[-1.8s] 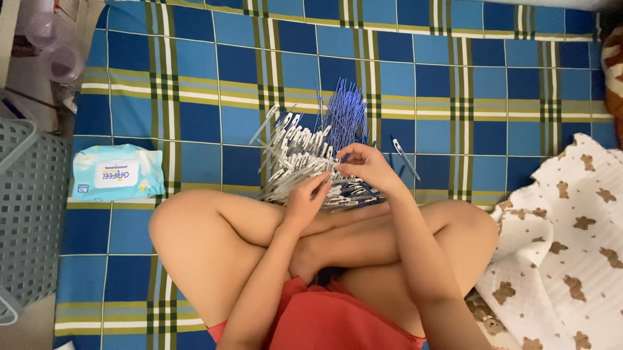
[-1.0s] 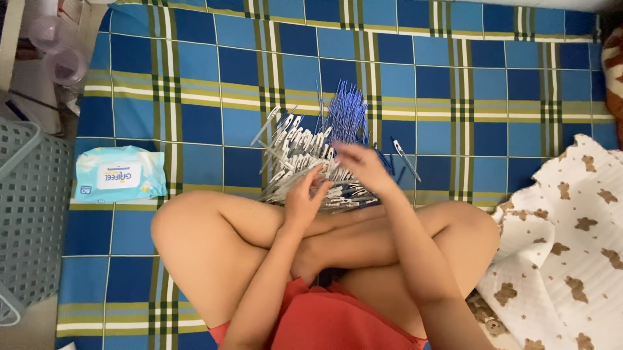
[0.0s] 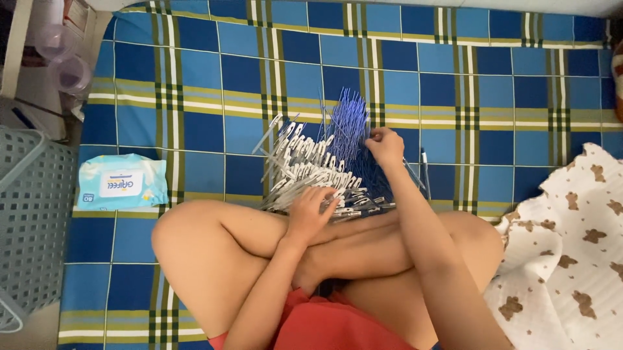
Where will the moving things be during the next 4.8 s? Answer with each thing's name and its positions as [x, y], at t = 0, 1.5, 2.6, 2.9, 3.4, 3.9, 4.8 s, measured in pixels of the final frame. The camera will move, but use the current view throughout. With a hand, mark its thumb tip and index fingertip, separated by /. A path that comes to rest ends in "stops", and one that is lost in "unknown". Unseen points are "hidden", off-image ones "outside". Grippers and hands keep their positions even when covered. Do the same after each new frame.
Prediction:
white and grey pen with blue tip: [329, 199] [329, 194] [328, 196] [329, 196] [332, 192] [333, 191] [369, 168]
right hand: [369, 141]/[372, 133] [352, 155]/[358, 142] [366, 191]/[369, 194] [349, 175]/[345, 165] [345, 168]/[348, 166] [344, 170]/[346, 170] [357, 152]/[359, 143]

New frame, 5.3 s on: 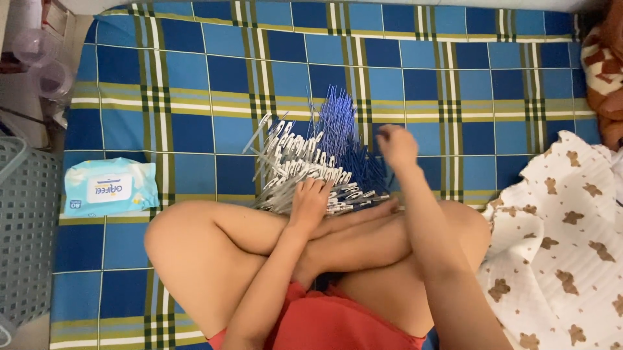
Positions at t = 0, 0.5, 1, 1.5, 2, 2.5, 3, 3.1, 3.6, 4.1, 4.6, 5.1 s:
white and grey pen with blue tip: [390, 170] [410, 174] stops
white and grey pen with blue tip: hidden hidden [303, 192] [300, 190] [300, 189] [300, 188] [300, 188] [300, 188] [305, 182] [307, 181] [311, 182] [313, 184]
left hand: [328, 188]/[331, 182] [322, 192]/[322, 190] [312, 190]/[312, 185] [309, 185]/[308, 181] [309, 183]/[307, 178] [310, 184]/[309, 178] [309, 183]/[308, 178] [310, 183]/[309, 178] [308, 182]/[310, 173] [313, 183]/[310, 178] stops
right hand: [376, 137]/[378, 131] [335, 148]/[338, 141] [342, 151]/[339, 147] [336, 156]/[337, 156] [332, 165]/[335, 161] [334, 160]/[326, 154] [339, 158]/[331, 146] [350, 147]/[335, 141] [356, 149]/[358, 146] [351, 155]/[353, 152] [351, 139]/[349, 131] [343, 144]/[346, 139]

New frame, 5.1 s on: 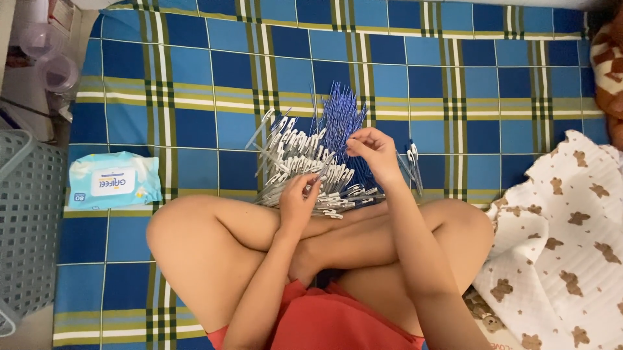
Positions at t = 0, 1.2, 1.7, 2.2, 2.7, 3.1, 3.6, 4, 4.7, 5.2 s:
white and grey pen with blue tip: [403, 163] [403, 163] [403, 163] [403, 163] [413, 150] [421, 111] [402, 111] stops
white and grey pen with blue tip: [417, 164] [417, 164] [417, 164] [417, 164] [418, 149] [422, 111] [417, 118] stops
white and grey pen with blue tip: [414, 171] [414, 171] [414, 171] [414, 171] [415, 153] [419, 115] [398, 123] stops
white and grey pen with blue tip: [316, 180] [318, 186] [325, 170] [413, 136] [413, 137] [423, 99] [414, 99] stops
left hand: [320, 182]/[318, 176] [325, 185]/[325, 180] [325, 185]/[323, 177] [326, 181]/[325, 171] [307, 196]/[306, 187] [310, 198]/[307, 193] [316, 187]/[313, 185] [325, 184]/[321, 174] [328, 190]/[323, 179] [329, 190]/[323, 179]
right hand: [348, 141]/[350, 136] [345, 147]/[340, 142] [330, 154]/[329, 144] [411, 141]/[417, 126] [410, 162]/[419, 165] [411, 124]/[426, 126] [341, 148]/[345, 149] [341, 151]/[345, 152] [334, 159]/[344, 139] [331, 164]/[340, 136]

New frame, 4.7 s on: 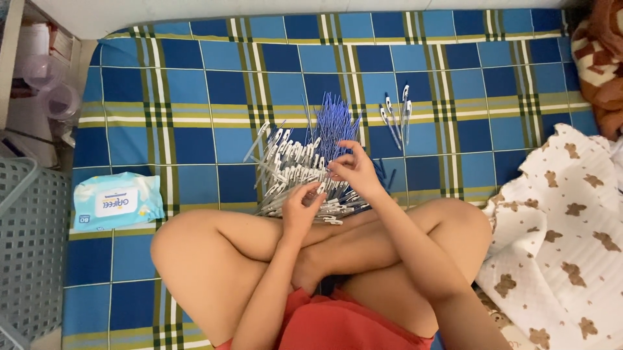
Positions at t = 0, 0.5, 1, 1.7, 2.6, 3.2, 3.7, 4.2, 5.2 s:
white and grey pen with blue tip: [315, 192] [316, 190] [315, 188] [316, 188] [321, 187] [319, 186] [318, 185] [317, 185] [384, 119]
left hand: [326, 196]/[320, 185] [326, 195]/[320, 184] [325, 193]/[318, 183] [326, 192]/[319, 182] [326, 195]/[321, 185] [325, 194]/[317, 186] [325, 193]/[315, 186] [323, 193]/[314, 186] [310, 197]/[308, 186]
right hand: [330, 165]/[338, 145] [327, 169]/[333, 143] [327, 163]/[324, 158] [352, 171]/[355, 167] [331, 162]/[330, 154] [326, 165]/[330, 161] [324, 168]/[330, 163] [323, 170]/[328, 166] [399, 117]/[407, 113]

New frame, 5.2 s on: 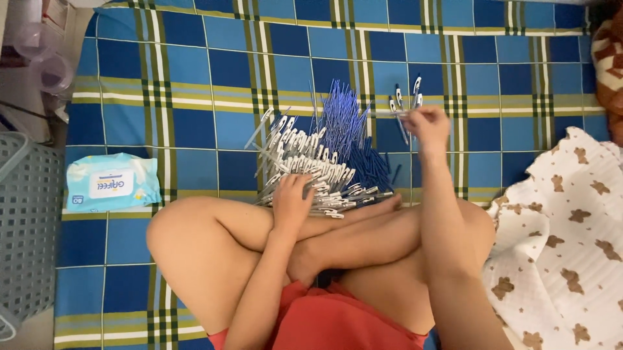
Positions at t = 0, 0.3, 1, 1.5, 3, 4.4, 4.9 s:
white and grey pen with blue tip: hidden hidden [304, 174] [320, 179] [322, 180] [322, 174] [414, 117]
left hand: [313, 190]/[311, 178] [310, 191]/[309, 181] [306, 176]/[311, 166] [320, 183]/[324, 168] [327, 185]/[322, 166] [327, 186]/[317, 161] [312, 192]/[314, 183]
right hand: [410, 112]/[419, 108] [411, 121]/[416, 118] [371, 130]/[380, 115] [341, 156]/[356, 123] [339, 161]/[336, 151] [325, 171]/[325, 171] [421, 114]/[425, 115]

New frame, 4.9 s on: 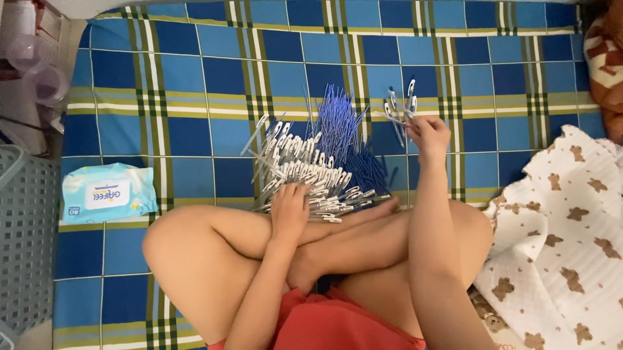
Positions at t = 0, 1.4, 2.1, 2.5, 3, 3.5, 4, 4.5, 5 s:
white and grey pen with blue tip: [407, 121] [425, 110] stops
left hand: [307, 197]/[310, 188] [311, 201]/[312, 193] [317, 192]/[315, 188] [315, 190]/[314, 186] [311, 187]/[311, 182] [313, 188]/[309, 176] [319, 190]/[316, 177] stops
right hand: [414, 117]/[419, 118] [342, 147]/[343, 141] [347, 148]/[354, 137] [339, 151]/[347, 138] [320, 171]/[320, 166] [369, 177]/[370, 173] [348, 167]/[344, 157] [336, 164]/[334, 155] [334, 166]/[332, 164]

